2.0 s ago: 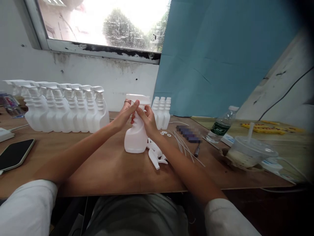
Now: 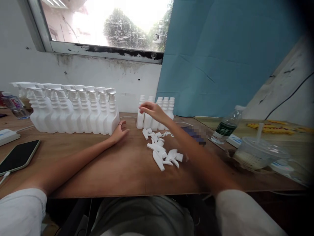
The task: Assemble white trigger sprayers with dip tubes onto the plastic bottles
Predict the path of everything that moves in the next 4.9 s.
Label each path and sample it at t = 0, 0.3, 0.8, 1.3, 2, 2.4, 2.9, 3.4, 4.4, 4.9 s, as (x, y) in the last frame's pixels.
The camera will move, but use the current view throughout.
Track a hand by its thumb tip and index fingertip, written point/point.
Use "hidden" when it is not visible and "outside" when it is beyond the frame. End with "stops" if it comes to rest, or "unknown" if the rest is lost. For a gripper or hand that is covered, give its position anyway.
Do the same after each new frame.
white trigger sprayer: (146, 133) (148, 133) (141, 140) (143, 156) (143, 157) (144, 157) (144, 157) stops
thin plastic dip tube: hidden hidden hidden hidden hidden hidden hidden (188, 142) (151, 122) (150, 123)
small white gasket ring: hidden (166, 134) (166, 137) (145, 151) hidden hidden hidden hidden hidden hidden
left hand: (129, 129)/(127, 121) (146, 134)/(150, 128) (142, 142)/(137, 140) (143, 158)/(144, 150) (143, 162)/(144, 155) (143, 161)/(143, 154) (143, 161)/(146, 152) (143, 162)/(146, 153) (144, 163)/(144, 158) (144, 163)/(143, 158)
right hand: (141, 108)/(139, 109) (169, 135)/(163, 135) (167, 134)/(165, 137) (150, 156)/(143, 156) (151, 158)/(146, 158) (176, 138)/(173, 139) (184, 146)/(187, 148) (189, 140)/(190, 143) (150, 124)/(155, 137) (149, 126)/(152, 139)

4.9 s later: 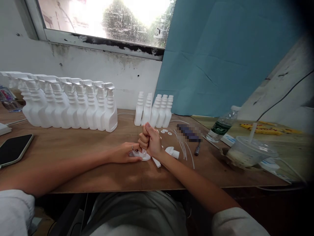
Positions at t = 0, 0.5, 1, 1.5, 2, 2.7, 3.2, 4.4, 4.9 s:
white plastic bottle: (139, 109) (139, 109) (139, 109) (138, 110) (139, 105) (136, 108) (140, 113) (137, 134) (138, 134)
white trigger sprayer: (142, 155) (140, 156) (145, 148) (221, 107) (239, 106) (267, 108) (201, 104) (142, 98) (144, 98)
thin plastic dip tube: (148, 119) (146, 122) (145, 130) (186, 106) (181, 102) (192, 104) (172, 109) hidden hidden
left hand: (141, 160)/(140, 154) (142, 160)/(142, 153) (146, 145)/(137, 134) (144, 97)/(138, 93) (143, 106)/(146, 97) (143, 107)/(150, 98) (148, 116)/(157, 110) (138, 99)/(135, 94) (140, 98)/(136, 96)
right hand: (148, 122)/(149, 136) (145, 124)/(145, 137) (158, 146)/(147, 127) (206, 113)/(213, 103) (220, 111)/(225, 103) (239, 115)/(247, 104) (189, 110)/(195, 101) (141, 106)/(141, 102) (140, 106)/(141, 102)

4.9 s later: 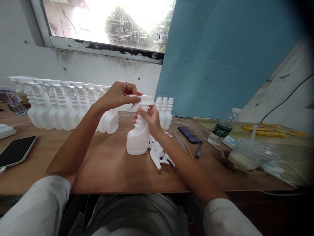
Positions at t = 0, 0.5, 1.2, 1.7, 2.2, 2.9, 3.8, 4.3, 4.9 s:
white plastic bottle: (138, 136) (139, 137) (137, 136) (124, 122) (119, 116) (119, 119) stops
white trigger sprayer: (144, 102) (144, 102) (142, 101) (121, 94) (119, 92) stops
white trigger sprayer: (154, 146) (154, 146) (154, 146) (154, 146) (154, 146) (154, 146) (149, 150) (143, 153) (144, 154)
small white gasket ring: hidden (170, 136) (170, 136) (170, 136) (170, 136) (170, 135) (161, 137) (147, 148) hidden
left hand: (140, 101)/(136, 100) (141, 101)/(137, 100) (126, 96)/(122, 102) (136, 134)/(139, 135) (135, 135)/(135, 132) (136, 139)/(136, 139) (148, 152)/(148, 147) (144, 155)/(145, 150) (144, 158)/(145, 152)
right hand: (140, 109)/(141, 105) (141, 108)/(142, 109) (134, 109)/(141, 107) (119, 104)/(123, 102) (115, 104)/(120, 105) (170, 136)/(171, 137) (161, 137)/(162, 138) (150, 153)/(148, 152) (150, 153)/(147, 153)

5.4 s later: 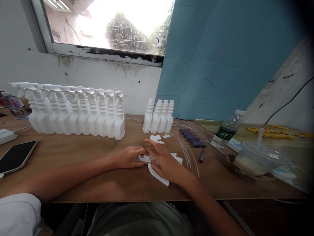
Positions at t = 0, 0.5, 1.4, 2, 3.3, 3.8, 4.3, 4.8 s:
white trigger sprayer: (119, 95) (119, 95) (119, 95) (119, 95) (119, 95) (119, 95) (213, 118) (239, 115)
white trigger sprayer: (145, 158) (147, 157) (148, 156) (148, 157) (148, 158) (148, 152) hidden hidden
thin plastic dip tube: hidden hidden (176, 116) (155, 119) (153, 122) (142, 120) (181, 97) (187, 99)
left hand: (146, 164)/(147, 158) (146, 162)/(148, 150) (149, 163)/(150, 150) (150, 163)/(150, 150) (150, 162)/(149, 154) (150, 156)/(150, 138) (165, 98)/(163, 97) (151, 108)/(151, 100)

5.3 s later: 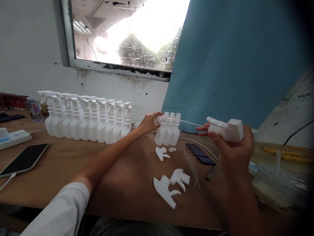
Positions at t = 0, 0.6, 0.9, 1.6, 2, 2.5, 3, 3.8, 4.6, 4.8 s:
white plastic bottle: (150, 125) (154, 148) (154, 148) (154, 150) (155, 150) (154, 151) (148, 145) (134, 135) stops
white trigger sprayer: (227, 130) (161, 115) (162, 116) (164, 117) (164, 117) (164, 118) (153, 114) (140, 110) (138, 111) (138, 113)
left hand: (158, 124)/(164, 116) (157, 134)/(162, 124) (162, 116)/(164, 109) (163, 114)/(164, 113) (162, 114)/(163, 113) (162, 114)/(164, 113) (146, 99)/(147, 97) (135, 103)/(136, 104) (138, 106)/(141, 107) (139, 106)/(141, 108)
right hand: (207, 132)/(225, 125) (159, 123)/(161, 121) (158, 123)/(157, 118) (158, 122)/(160, 119) (159, 123)/(158, 121) (159, 121)/(160, 121) (144, 119)/(148, 121) (136, 117)/(137, 116) stops

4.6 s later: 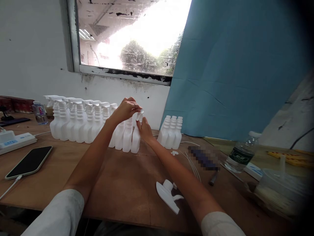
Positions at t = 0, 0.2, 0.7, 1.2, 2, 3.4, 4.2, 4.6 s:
white trigger sprayer: (166, 160) (166, 160) (166, 160) (166, 160) (161, 159) (157, 165) (158, 164) (156, 167)
left hand: (141, 110)/(143, 111) (142, 110)/(143, 112) (142, 111)/(144, 111) (175, 147)/(174, 143) (161, 163)/(159, 158) (160, 170)/(156, 164) stops
right hand: (137, 120)/(138, 121) (137, 120)/(138, 121) (161, 139)/(162, 141) (180, 154)/(173, 152) (177, 152)/(174, 150) (161, 164)/(160, 165) (161, 165)/(160, 165) (159, 164)/(160, 166)

